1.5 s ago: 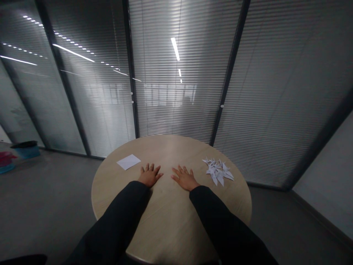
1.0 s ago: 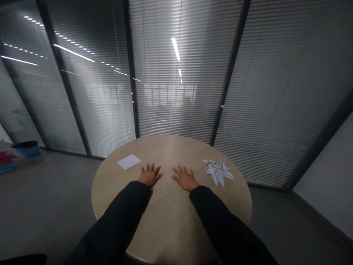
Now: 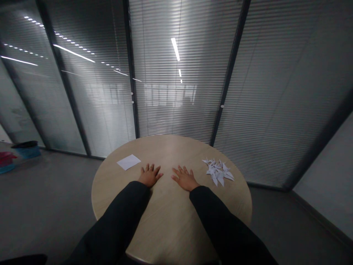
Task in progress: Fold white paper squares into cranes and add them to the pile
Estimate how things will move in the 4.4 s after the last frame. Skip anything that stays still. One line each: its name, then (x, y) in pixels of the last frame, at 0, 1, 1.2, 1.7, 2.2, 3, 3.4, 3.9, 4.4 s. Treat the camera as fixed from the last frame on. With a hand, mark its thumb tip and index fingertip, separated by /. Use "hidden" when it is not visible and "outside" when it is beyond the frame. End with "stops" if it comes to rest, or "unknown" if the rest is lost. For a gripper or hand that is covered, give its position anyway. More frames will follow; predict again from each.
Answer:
white paper square: (129, 162) (129, 162) (129, 162) (134, 161) (140, 161) (165, 164) (169, 167) (169, 173) (168, 176)

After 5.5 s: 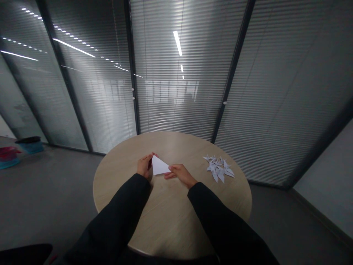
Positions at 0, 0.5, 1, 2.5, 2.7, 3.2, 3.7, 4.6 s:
white paper square: (159, 166) (147, 161) (160, 171) (166, 168) (167, 168) (169, 168) (168, 168) (171, 166)
left hand: (154, 154)/(155, 155) (143, 154)/(142, 154) (164, 159)/(162, 161) (166, 163)/(167, 160) (167, 162)/(167, 160) (169, 162)/(169, 159) stops
right hand: (167, 166)/(166, 170) (170, 166)/(168, 170) (165, 171)/(161, 166) (169, 167)/(169, 167) (171, 165)/(171, 166) (172, 164)/(173, 165) (171, 164)/(172, 164) (171, 161)/(172, 161)

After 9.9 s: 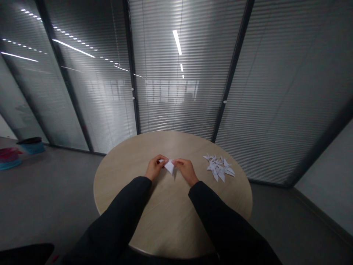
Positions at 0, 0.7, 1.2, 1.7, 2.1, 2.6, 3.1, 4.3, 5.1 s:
left hand: (168, 160)/(167, 161) (167, 159)/(165, 159) (165, 158)/(163, 159) (164, 156)/(162, 157) (167, 159)/(166, 159) (170, 168)/(169, 169) (170, 166)/(169, 168) (166, 158)/(166, 163) (165, 158)/(164, 161)
right hand: (172, 161)/(170, 164) (170, 165)/(169, 168) (169, 166)/(169, 168) (169, 166)/(168, 168) (170, 164)/(170, 169) (168, 171)/(168, 177) (168, 170)/(169, 176) (171, 164)/(170, 169) (175, 160)/(174, 166)

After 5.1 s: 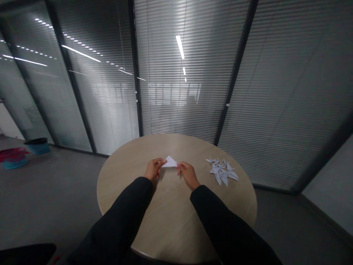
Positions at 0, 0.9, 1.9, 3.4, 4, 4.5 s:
left hand: (168, 160)/(167, 164) (168, 162)/(171, 158) (168, 162)/(167, 164) (172, 164)/(171, 162) (163, 160)/(164, 159) (171, 169)/(172, 162)
right hand: (178, 163)/(176, 169) (178, 162)/(179, 169) (173, 165)/(173, 170) (171, 171)/(171, 172) (178, 162)/(180, 164) (176, 166)/(178, 163)

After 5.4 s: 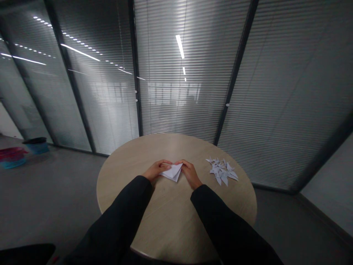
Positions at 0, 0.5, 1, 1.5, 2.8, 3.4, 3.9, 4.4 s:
white paper square: (173, 172) (170, 167) (171, 169) (171, 171) (173, 163) (176, 160) (172, 167) (172, 168)
left hand: (171, 167)/(172, 164) (170, 166)/(169, 161) (171, 167)/(172, 164) (171, 164)/(171, 166) (164, 159)/(164, 160) (155, 153)/(156, 154) (166, 161)/(167, 162) (169, 164)/(169, 164)
right hand: (179, 165)/(176, 164) (177, 162)/(177, 156) (174, 165)/(175, 163) (175, 163)/(176, 163) (182, 158)/(182, 158) (186, 157)/(186, 157) (178, 161)/(178, 161) (175, 164)/(175, 163)

